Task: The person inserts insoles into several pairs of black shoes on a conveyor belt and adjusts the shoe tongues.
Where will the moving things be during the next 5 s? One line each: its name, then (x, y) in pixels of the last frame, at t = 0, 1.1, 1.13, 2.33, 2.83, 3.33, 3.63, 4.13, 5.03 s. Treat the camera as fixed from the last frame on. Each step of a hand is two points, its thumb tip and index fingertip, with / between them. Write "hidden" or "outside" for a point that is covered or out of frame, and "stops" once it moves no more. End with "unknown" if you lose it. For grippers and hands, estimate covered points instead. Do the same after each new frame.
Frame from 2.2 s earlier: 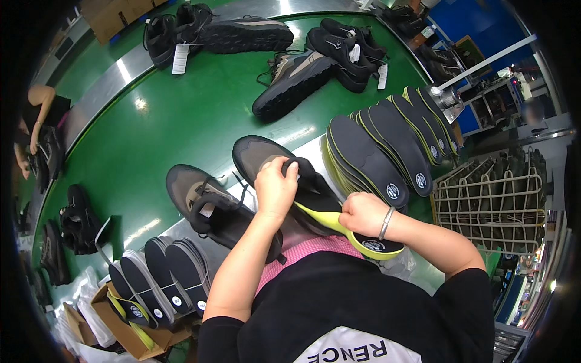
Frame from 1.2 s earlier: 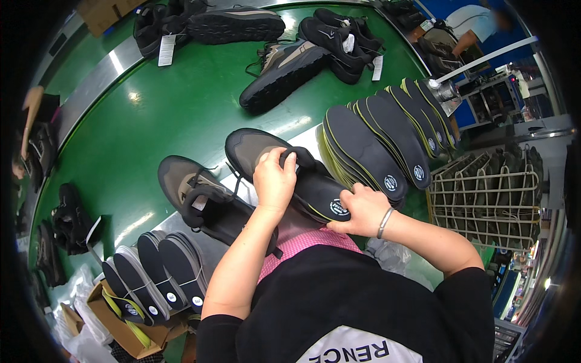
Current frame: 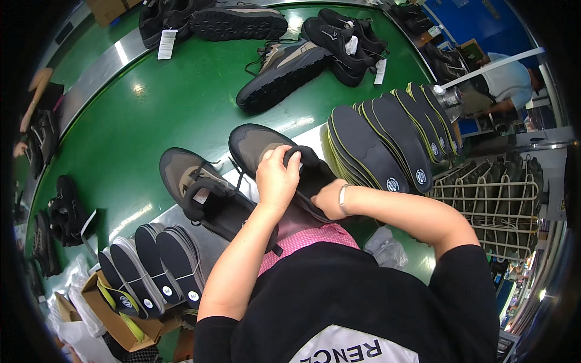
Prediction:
brown and black sneaker: (209, 195) (109, 157) (104, 153) (95, 174) stops
brown and black sneaker: (280, 168) (163, 150) (159, 147) (131, 148) stops
black and yellow insole: (310, 183) hidden hidden hidden hidden (141, 147) (141, 147) (141, 147) hidden
brown and black sneaker: (283, 76) (283, 76) (274, 72) (237, 99) (230, 115) (236, 174) (244, 164) (245, 170) (234, 180)
brown and black sneaker: (239, 23) (239, 23) (239, 23) (237, 30) (271, 70) (289, 129) stops
black sneaker with tag: (182, 13) (182, 13) (182, 13) (182, 13) (182, 13) (182, 13) (199, 2) (193, 7) (183, 19)
left hand: (298, 152)/(290, 149) (140, 155)/(115, 142) (132, 153)/(108, 141) (269, 96)/(219, 106) (231, 130)/(210, 116) (244, 208)/(223, 186) (249, 203)/(232, 187) (251, 207)/(235, 195) (241, 195)/(218, 169)
right hand: (328, 210)/(329, 206) (289, 67)/(287, 56) (290, 63)/(291, 49) (260, 19)/(275, 8) (294, 78)/(300, 70) (309, 143)/(304, 144) (188, 24)/(201, 7) (188, 20)/(197, 5) (254, 188)/(239, 167)

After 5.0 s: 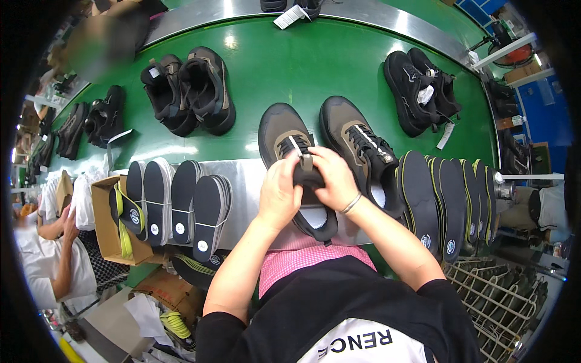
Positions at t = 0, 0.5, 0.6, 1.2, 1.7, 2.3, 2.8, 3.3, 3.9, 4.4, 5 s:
brown and black sneaker: (296, 168) (303, 185) (303, 185) (304, 184) (291, 179) (292, 170) stops
brown and black sneaker: (361, 154) (361, 154) (361, 154) (361, 154) (357, 156) (354, 173) (356, 175) (358, 175) (361, 173) (365, 171) (353, 167)
left hand: (298, 183)/(293, 151) (298, 172)/(290, 150) (299, 172)/(291, 149) (303, 173)/(295, 152) (308, 189)/(296, 155) (358, 162)/(348, 137) (366, 167)/(354, 140) (367, 167)/(357, 143) (372, 172)/(363, 144) (375, 170)/(366, 144) (204, 276)/(195, 276)
right hand: (312, 184)/(310, 158) (307, 171)/(306, 175) (306, 174)/(306, 175) (308, 182)/(309, 175) (367, 183)/(364, 142) (377, 163)/(373, 166) (371, 176)/(376, 164) (376, 168)/(373, 164) (377, 170)/(374, 164) (380, 169)/(376, 162) (396, 168)/(395, 148)

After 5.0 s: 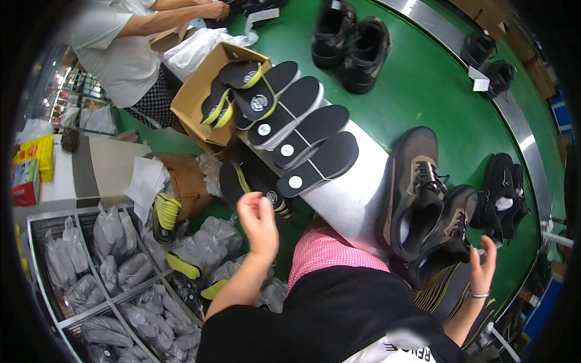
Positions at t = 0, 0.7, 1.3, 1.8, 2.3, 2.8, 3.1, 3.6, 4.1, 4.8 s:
brown and black sneaker: (413, 192) (413, 192) (413, 192) (413, 192) (413, 192) (413, 192) (410, 181) (404, 179) (410, 179) (411, 175)
black and yellow insole: hidden (243, 176) (252, 182) (301, 154) (471, 221) (475, 241) (453, 267) (423, 208) (428, 214) (420, 210)
black and yellow insole: hidden (253, 175) (262, 185) (331, 151) (482, 279) (472, 295) stops
left hand: (271, 206)/(261, 199) (267, 196)/(240, 198) (265, 205)/(244, 206) (324, 268)/(290, 215) (417, 262)/(422, 210) (411, 296)/(437, 277) (427, 205)/(438, 189) (435, 184)/(432, 178) (435, 185)/(432, 179) (432, 180)/(432, 174)
right hand: (471, 251)/(479, 237) (411, 220)/(417, 205) (420, 242)/(426, 228) (342, 271)/(356, 208) (460, 306)/(476, 290) (447, 272)/(463, 263) (431, 299)/(441, 299) (401, 215)/(410, 213) (407, 232)/(411, 232) (391, 221)/(393, 217)

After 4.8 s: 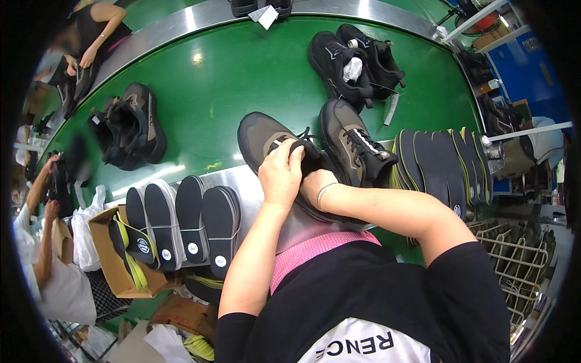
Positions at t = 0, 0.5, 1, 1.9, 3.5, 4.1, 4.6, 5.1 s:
brown and black sneaker: (283, 162) (284, 161) (282, 163) (282, 163) (282, 163) (221, 133) (168, 109) (168, 109)
brown and black sneaker: (355, 145) (355, 145) (356, 160) (340, 166) (344, 170) (277, 150) (202, 95) (202, 95)
black and yellow insole: (434, 168) (434, 168) (446, 172) (378, 199) (372, 197) (298, 164) hidden hidden
black sneaker with paper stuffing: (340, 70) (340, 70) (340, 70) (340, 70) (340, 70) (340, 70) (340, 70) (312, 67)
black sneaker with tag: (373, 60) (373, 60) (373, 60) (373, 60) (373, 60) (373, 60) (373, 60) (350, 55)
left hand: (300, 147)/(295, 142) (291, 150)/(287, 142) (376, 176)/(377, 144) (366, 156)/(362, 151) (366, 185)/(351, 160) (265, 150)/(247, 128) (296, 98)/(287, 84) (329, 115)/(316, 100)
right hand: (316, 198)/(314, 192) (320, 222)/(313, 204) (419, 185)/(437, 182) (373, 229)/(387, 209) (382, 230)/(375, 219) (431, 196)/(392, 195) unknown

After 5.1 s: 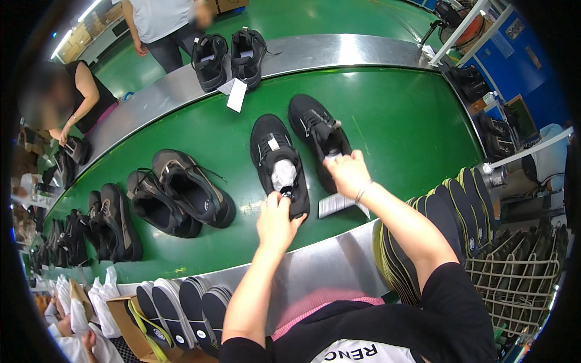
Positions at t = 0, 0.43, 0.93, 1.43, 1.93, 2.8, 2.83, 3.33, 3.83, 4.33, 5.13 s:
black sneaker with paper stuffing: (279, 166) (268, 270) (261, 261) stops
black sneaker with tag: (320, 141) (331, 256) (330, 262) (327, 261) (325, 260) (326, 259) (326, 259) (326, 258) (327, 259) (323, 264) (330, 265)
left hand: (303, 217)/(288, 204) (282, 336)/(270, 321) (337, 275)/(339, 257) (327, 249)/(320, 235) (329, 258)/(320, 236) (333, 260)/(322, 234) (332, 260)/(321, 234) (331, 258)/(319, 233) (332, 256)/(320, 233) (337, 260)/(324, 241) (333, 248)/(330, 241)
right hand: (339, 175)/(332, 168) (343, 315)/(337, 306) (343, 274)/(344, 252) (332, 245)/(330, 248) (333, 255)/(331, 252) (338, 257)/(334, 251) (338, 257)/(334, 251) (338, 256)/(335, 251) (338, 257)/(334, 249) (334, 301)/(341, 295) (344, 277)/(342, 243)

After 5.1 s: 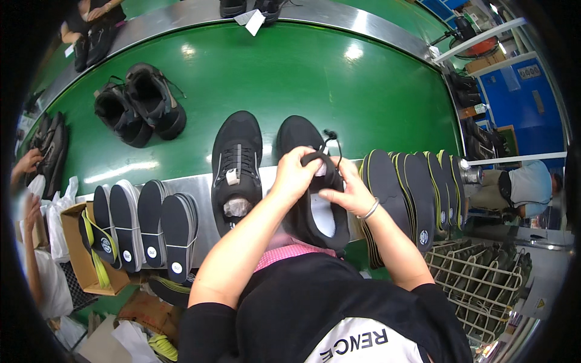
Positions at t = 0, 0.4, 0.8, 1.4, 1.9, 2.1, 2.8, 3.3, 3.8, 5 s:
black sneaker with tag: (311, 181) (335, 205) (332, 204) (332, 204) (332, 204) (332, 205) (333, 204) (331, 204) (333, 204) (312, 185)
left hand: (318, 162)/(316, 156) (341, 176)/(339, 167) (340, 189)/(336, 172) (341, 191)/(337, 172) (340, 190)/(337, 171) (339, 190)/(338, 172) (338, 189)/(338, 170) (337, 187)/(337, 171) (339, 187)/(338, 171) (322, 168)/(316, 149)
right hand: (326, 192)/(329, 158) (345, 191)/(345, 180) (345, 190)/(348, 187) (343, 191)/(347, 188) (343, 192)/(347, 186) (344, 191)/(347, 186) (343, 191)/(347, 185) (341, 192)/(347, 183) (344, 192)/(348, 185) (333, 165)/(329, 163)

